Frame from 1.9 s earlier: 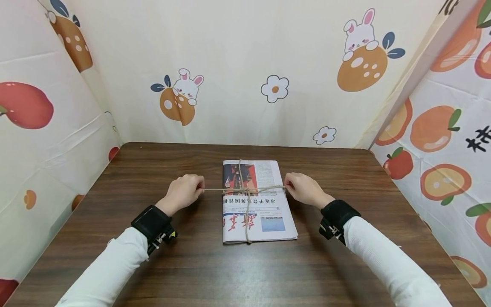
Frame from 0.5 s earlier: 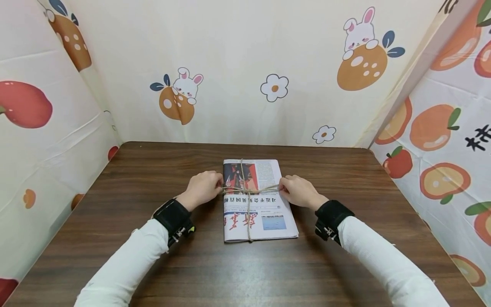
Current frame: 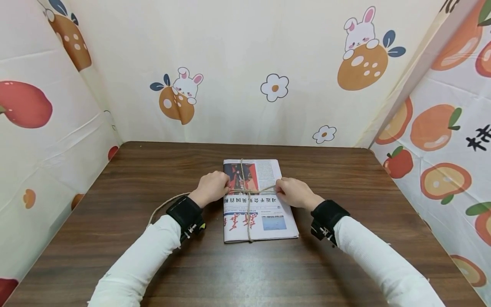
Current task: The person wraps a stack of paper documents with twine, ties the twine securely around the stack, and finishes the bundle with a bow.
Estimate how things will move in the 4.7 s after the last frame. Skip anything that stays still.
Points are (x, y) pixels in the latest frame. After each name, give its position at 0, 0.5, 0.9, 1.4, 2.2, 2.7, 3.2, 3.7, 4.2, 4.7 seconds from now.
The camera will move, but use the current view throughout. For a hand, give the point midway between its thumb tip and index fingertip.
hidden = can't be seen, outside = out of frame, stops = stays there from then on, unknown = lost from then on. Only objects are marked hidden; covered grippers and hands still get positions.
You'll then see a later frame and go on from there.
left hand: (228, 189) (228, 186) (225, 185) (233, 179) (245, 183) (245, 184) (244, 185) (245, 187) (245, 187) (240, 183)
right hand: (279, 194) (280, 197) (283, 193) (285, 180) (272, 166) (269, 162) (266, 166) (249, 161) (248, 169) (253, 182)

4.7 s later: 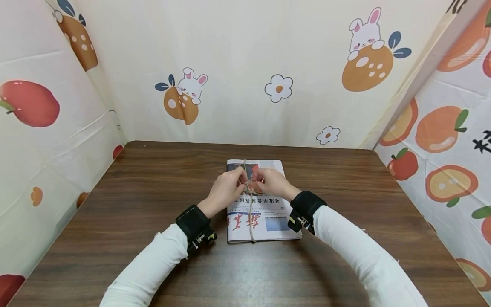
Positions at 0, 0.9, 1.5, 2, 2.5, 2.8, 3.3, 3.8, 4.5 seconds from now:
left hand: (244, 183) (245, 179) (226, 177) (213, 185) (211, 175) (221, 182) (237, 204) (262, 224) (292, 247)

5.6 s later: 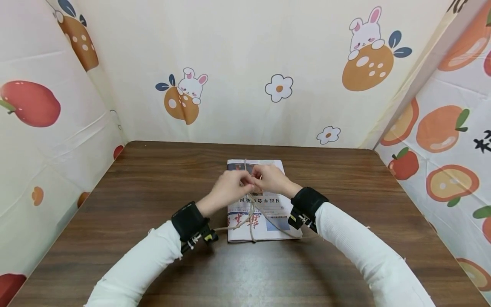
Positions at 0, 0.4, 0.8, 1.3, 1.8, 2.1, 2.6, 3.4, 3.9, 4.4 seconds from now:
left hand: (254, 189) (248, 180) (245, 180) (245, 186) (244, 188) (244, 189) (246, 187) (246, 183) (248, 182) (252, 185)
right hand: (252, 180) (251, 181) (257, 200) (259, 203) (259, 197) (266, 191) (266, 188) (257, 187) stops

